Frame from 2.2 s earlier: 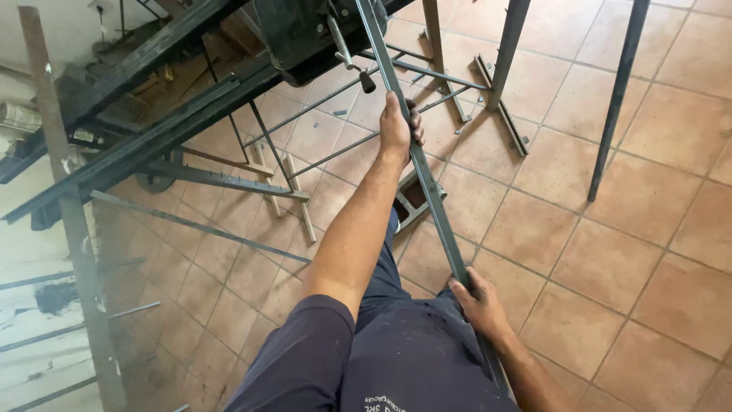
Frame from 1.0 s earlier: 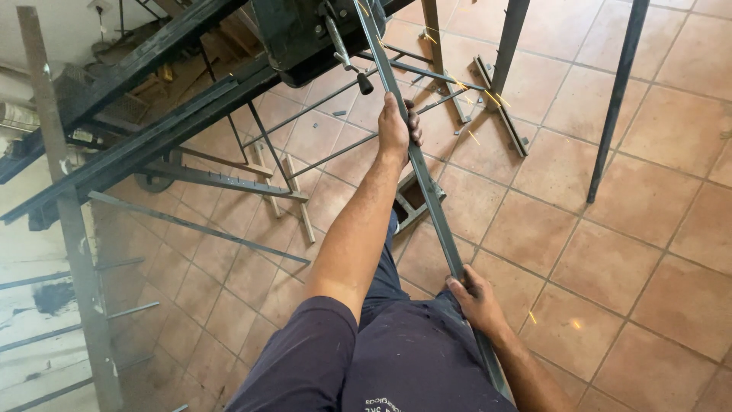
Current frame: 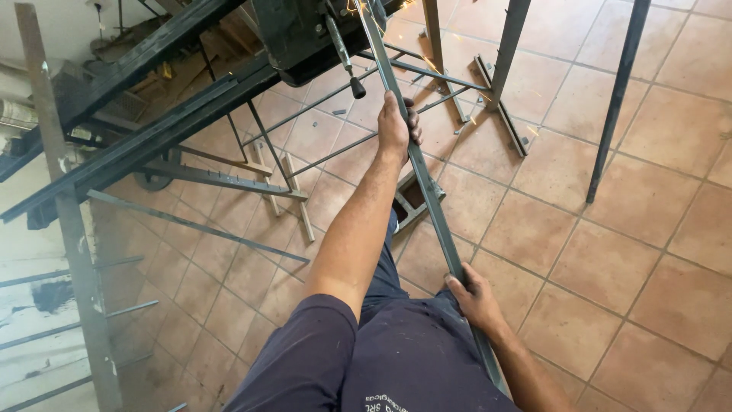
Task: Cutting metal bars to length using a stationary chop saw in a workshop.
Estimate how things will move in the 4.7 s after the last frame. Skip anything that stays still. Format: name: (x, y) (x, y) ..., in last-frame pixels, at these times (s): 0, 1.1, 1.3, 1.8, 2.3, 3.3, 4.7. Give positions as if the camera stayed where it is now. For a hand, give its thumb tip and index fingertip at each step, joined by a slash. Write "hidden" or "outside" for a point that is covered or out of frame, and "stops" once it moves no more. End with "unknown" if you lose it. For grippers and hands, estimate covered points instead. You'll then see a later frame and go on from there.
long dark metal bar: (431, 197) (430, 194) (430, 194) (429, 195) (429, 195) (433, 202) (455, 200)
left hand: (388, 91)/(411, 101) (387, 89)/(411, 100) (387, 89)/(410, 100) (387, 87)/(410, 99) (386, 87)/(409, 98) (393, 112)/(417, 120) (481, 243)/(460, 206)
right hand: (445, 278)/(447, 279) (446, 281)/(449, 283) (446, 279)/(449, 278) (449, 278)/(450, 281) (446, 277)/(448, 277) (448, 277)/(457, 265) (505, 318)/(502, 337)

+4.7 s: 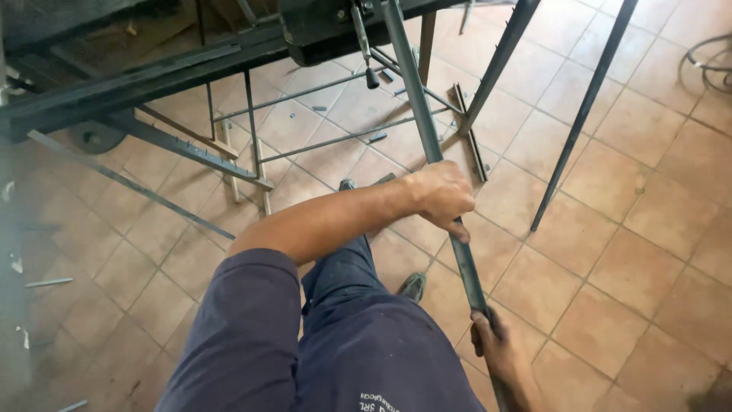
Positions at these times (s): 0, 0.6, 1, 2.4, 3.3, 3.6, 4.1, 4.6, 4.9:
long dark metal bar: (447, 200) (437, 206) (435, 202) (431, 202) (426, 193) stops
left hand: (469, 241)/(452, 206) (460, 173)/(436, 163) (456, 169)/(437, 160) (456, 168)/(423, 159) (451, 167)/(426, 160) stops
right hand: (477, 312)/(473, 329) (453, 275)/(444, 276) (449, 273)/(441, 275) (444, 269)/(439, 277) (440, 267)/(435, 272) stops

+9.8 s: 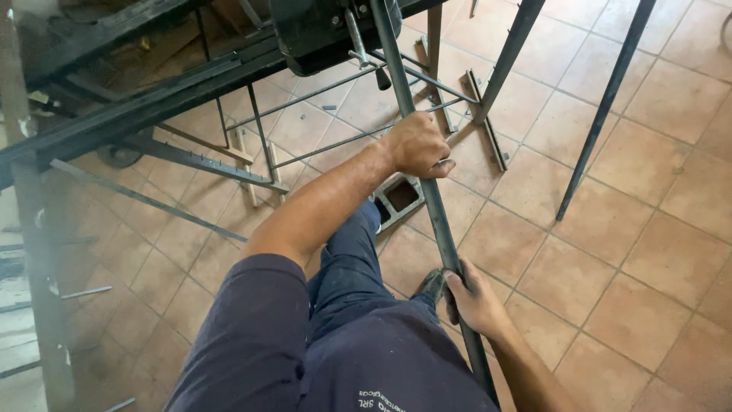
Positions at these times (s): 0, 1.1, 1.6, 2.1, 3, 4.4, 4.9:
long dark metal bar: (433, 200) (431, 196) (432, 199) (430, 202) (430, 204) outside (195, 10)
chop saw with yellow blade guard: (329, 30) (329, 30) (329, 30) (329, 30) (329, 30) (329, 30) outside
left hand: (452, 167)/(433, 159) (452, 164)/(429, 156) (449, 171)/(435, 162) (447, 174)/(433, 167) (446, 175)/(430, 169) outside outside/(205, 1)
right hand: (447, 274)/(441, 278) (444, 265)/(440, 268) (444, 264)/(441, 269) (440, 258)/(436, 258) (439, 260)/(435, 264) outside outside

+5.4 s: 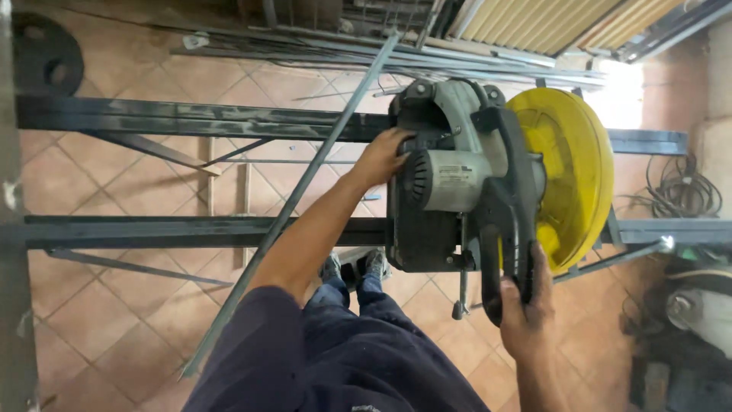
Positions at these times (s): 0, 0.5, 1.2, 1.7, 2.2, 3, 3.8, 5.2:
long dark metal bar: (293, 200) (293, 200) (290, 206) (305, 213) (277, 285) (299, 247) (304, 201) (307, 192)
chop saw with yellow blade guard: (486, 177) (477, 184) (513, 145) hidden hidden (474, 133) stops
left hand: (407, 155)/(415, 132) (438, 146)/(438, 137) (311, 151)/(301, 158) (320, 190)/(306, 169) (293, 271)/(281, 263) (338, 230)/(324, 221) (354, 197)/(331, 206) (405, 189)/(382, 185)
right hand: (510, 281)/(537, 248) (491, 289)/(516, 261) (622, 129)/(638, 129) unknown

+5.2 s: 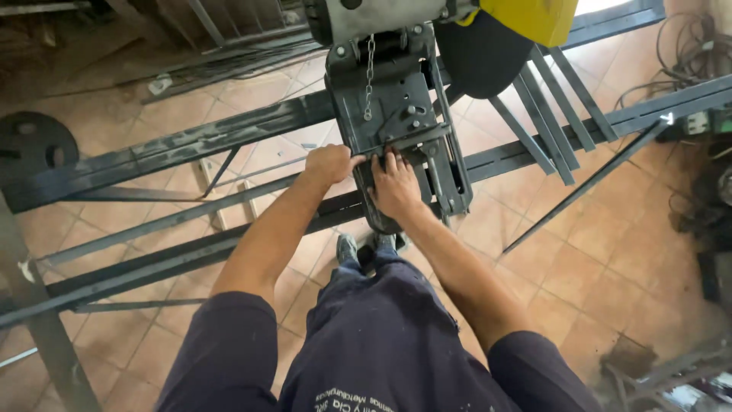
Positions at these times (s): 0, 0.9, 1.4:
chop saw with yellow blade guard: (406, 74) (412, 112) (417, 139)

